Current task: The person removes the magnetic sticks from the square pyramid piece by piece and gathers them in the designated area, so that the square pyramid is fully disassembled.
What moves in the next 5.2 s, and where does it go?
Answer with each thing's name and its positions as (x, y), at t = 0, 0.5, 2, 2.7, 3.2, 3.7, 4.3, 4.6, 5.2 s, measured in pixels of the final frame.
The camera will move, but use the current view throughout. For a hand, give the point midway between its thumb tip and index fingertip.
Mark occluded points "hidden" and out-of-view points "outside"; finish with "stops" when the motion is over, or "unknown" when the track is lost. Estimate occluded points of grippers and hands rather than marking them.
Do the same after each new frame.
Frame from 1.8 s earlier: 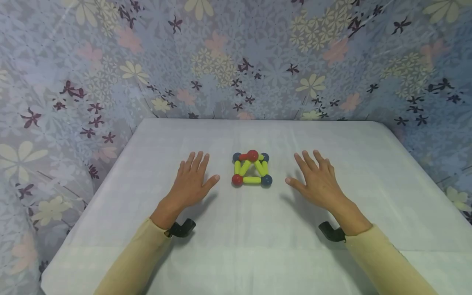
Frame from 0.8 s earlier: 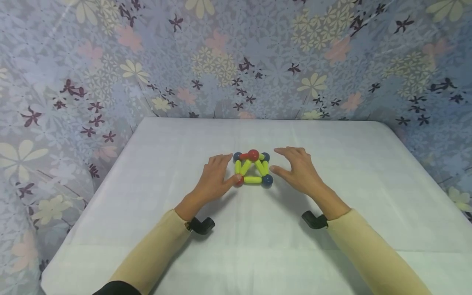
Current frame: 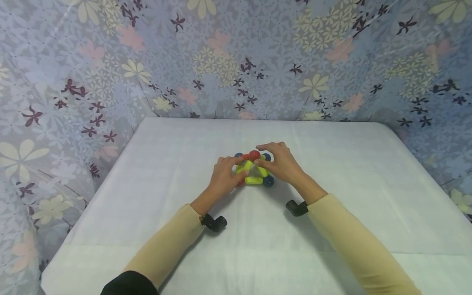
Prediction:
magnetic stick-and-ball structure: (254, 170) (254, 170) (263, 182) stops
red magnetic ball: (254, 155) (255, 155) (264, 166) stops
yellow magnetic stick: (263, 157) hidden hidden hidden hidden hidden hidden hidden (257, 166)
red magnetic stick: (246, 157) (246, 157) (254, 167) (255, 167) (254, 171) (253, 171) (253, 175) (252, 175) (242, 175)
yellow magnetic stick: (247, 167) (247, 167) (255, 179) (248, 178) (256, 189) (257, 189) (269, 192) stops
left hand: (252, 165) (253, 166) (263, 179) (254, 183) (258, 181) (258, 172) (261, 176) (261, 177) (249, 176)
right hand: (261, 155) (259, 155) (267, 167) stops

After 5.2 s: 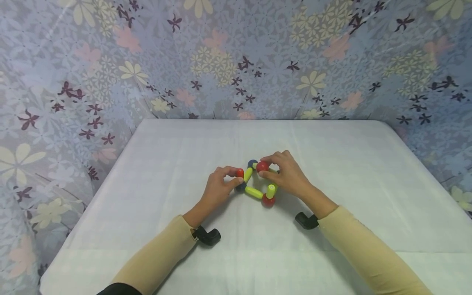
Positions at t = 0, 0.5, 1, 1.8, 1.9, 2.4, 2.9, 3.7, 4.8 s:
magnetic stick-and-ball structure: (260, 183) (261, 184) (264, 185) (264, 186) (263, 186) (263, 187) (262, 191) (239, 182) (232, 179)
red magnetic ball: (263, 167) (264, 160) (264, 157) (265, 157) (265, 157) (268, 156) (271, 154) (279, 167) (272, 171)
yellow magnetic stick: (255, 166) (254, 166) (256, 165) (256, 165) (255, 165) (249, 165) (242, 174) (223, 160) hidden
red magnetic stick: (240, 175) (246, 185) (250, 191) (250, 191) (250, 191) (251, 193) (256, 202) (221, 186) hidden
yellow magnetic stick: (271, 191) (280, 190) (284, 190) (284, 190) (284, 190) (284, 190) (285, 189) (254, 187) (245, 181)
left hand: (248, 176) (253, 187) (252, 176) (263, 166) (262, 166) (256, 167) (247, 175) (230, 161) (240, 143)
right hand: (266, 168) (268, 161) (269, 157) (268, 158) (268, 158) (271, 156) (275, 154) (283, 165) (278, 171)

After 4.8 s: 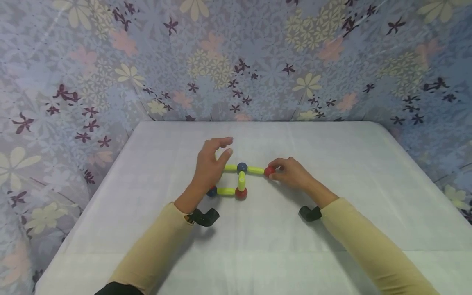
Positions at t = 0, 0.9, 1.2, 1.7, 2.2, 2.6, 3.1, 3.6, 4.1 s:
magnetic stick-and-ball structure: (229, 180) (226, 184) (222, 185) (219, 186) (219, 186) (220, 186) (217, 188) stops
red magnetic ball: (269, 172) (267, 172) (263, 174) (271, 172) (278, 163) (284, 155) (284, 159) (286, 158) (288, 157)
yellow magnetic stick: hidden (210, 159) (206, 160) (201, 161) stops
red magnetic stick: hidden (205, 184) (201, 186) (197, 187) (197, 187) (200, 187) (196, 190) stops
yellow magnetic stick: (242, 183) (239, 187) (234, 189) (231, 188) (231, 188) (234, 189) (231, 192) stops
left hand: (237, 145) (258, 170) (255, 172) (251, 172) (251, 172) (253, 173) (245, 154) (213, 153) (212, 162)
right hand: (275, 172) (273, 172) (268, 174) (274, 172) (282, 163) (289, 154) (289, 156) (266, 160) (234, 170)

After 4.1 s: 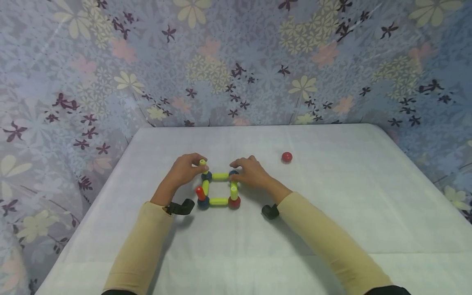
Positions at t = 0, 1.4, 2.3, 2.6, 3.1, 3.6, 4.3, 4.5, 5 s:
magnetic stick-and-ball structure: (220, 189) (262, 194) (267, 196) (269, 198) (275, 201) stops
yellow magnetic stick: (204, 166) (245, 170) (238, 179) (239, 182) (244, 184) (245, 183) (230, 177) (226, 168) (238, 153)
red magnetic stick: (201, 193) (247, 200) (251, 201) (254, 202) (259, 205) stops
yellow magnetic stick: (234, 193) (282, 199) (287, 203) (289, 204) (296, 207) stops
left hand: (214, 164) (254, 170) (244, 179) (244, 182) (250, 183) (251, 184) (238, 178) (233, 167) (243, 152)
right hand: (236, 172) (271, 181) (274, 184) (274, 184) (270, 180) (264, 184) stops

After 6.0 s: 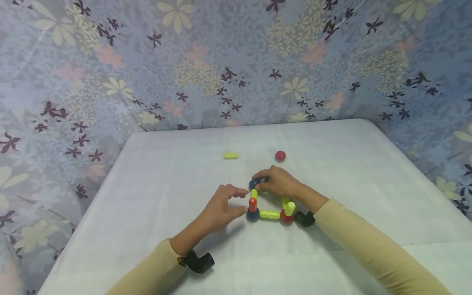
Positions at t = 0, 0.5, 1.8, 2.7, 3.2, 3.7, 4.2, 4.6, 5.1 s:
magnetic stick-and-ball structure: (269, 201) (269, 201) (259, 198) (267, 201) (271, 203) (274, 206) (274, 207) stops
red magnetic stick: (252, 204) (251, 203) (243, 173) (237, 182) (240, 187) (243, 189) (227, 182) (229, 165) (232, 161)
yellow magnetic stick: (290, 209) (288, 210) (243, 204) (251, 206) (255, 209) (258, 211) stops
left hand: (252, 199) (259, 207) (251, 175) (245, 183) (247, 187) (250, 190) (235, 183) (236, 165) (239, 161)
right hand: (260, 184) (261, 184) (266, 184) (274, 187) (269, 186) (262, 190) (263, 191) stops

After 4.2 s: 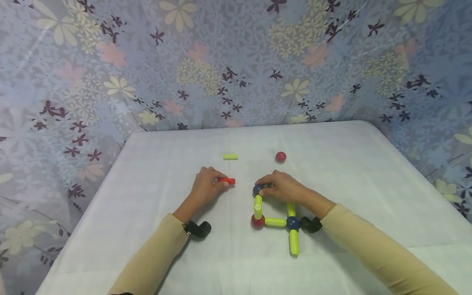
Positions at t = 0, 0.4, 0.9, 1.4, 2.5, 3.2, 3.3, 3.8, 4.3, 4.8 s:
magnetic stick-and-ball structure: (274, 206) (275, 208) (277, 209) (277, 208) (274, 206) (260, 204) (261, 204) (261, 206) (268, 207) (271, 208)
red magnetic stick: (227, 181) (229, 164) (232, 160) stops
yellow magnetic stick: (258, 211) (258, 213) (260, 213) (260, 213) (252, 203) (244, 179) (243, 179) (242, 179) (236, 191) (239, 193)
left hand: (235, 182) (236, 164) (239, 160) (241, 159) (260, 208) (251, 181) (251, 180) (250, 180) (242, 190) (246, 193)
right hand: (263, 190) (264, 191) (265, 192) (265, 191) (268, 188) (276, 188) (273, 188) (266, 191) (272, 192) (259, 192)

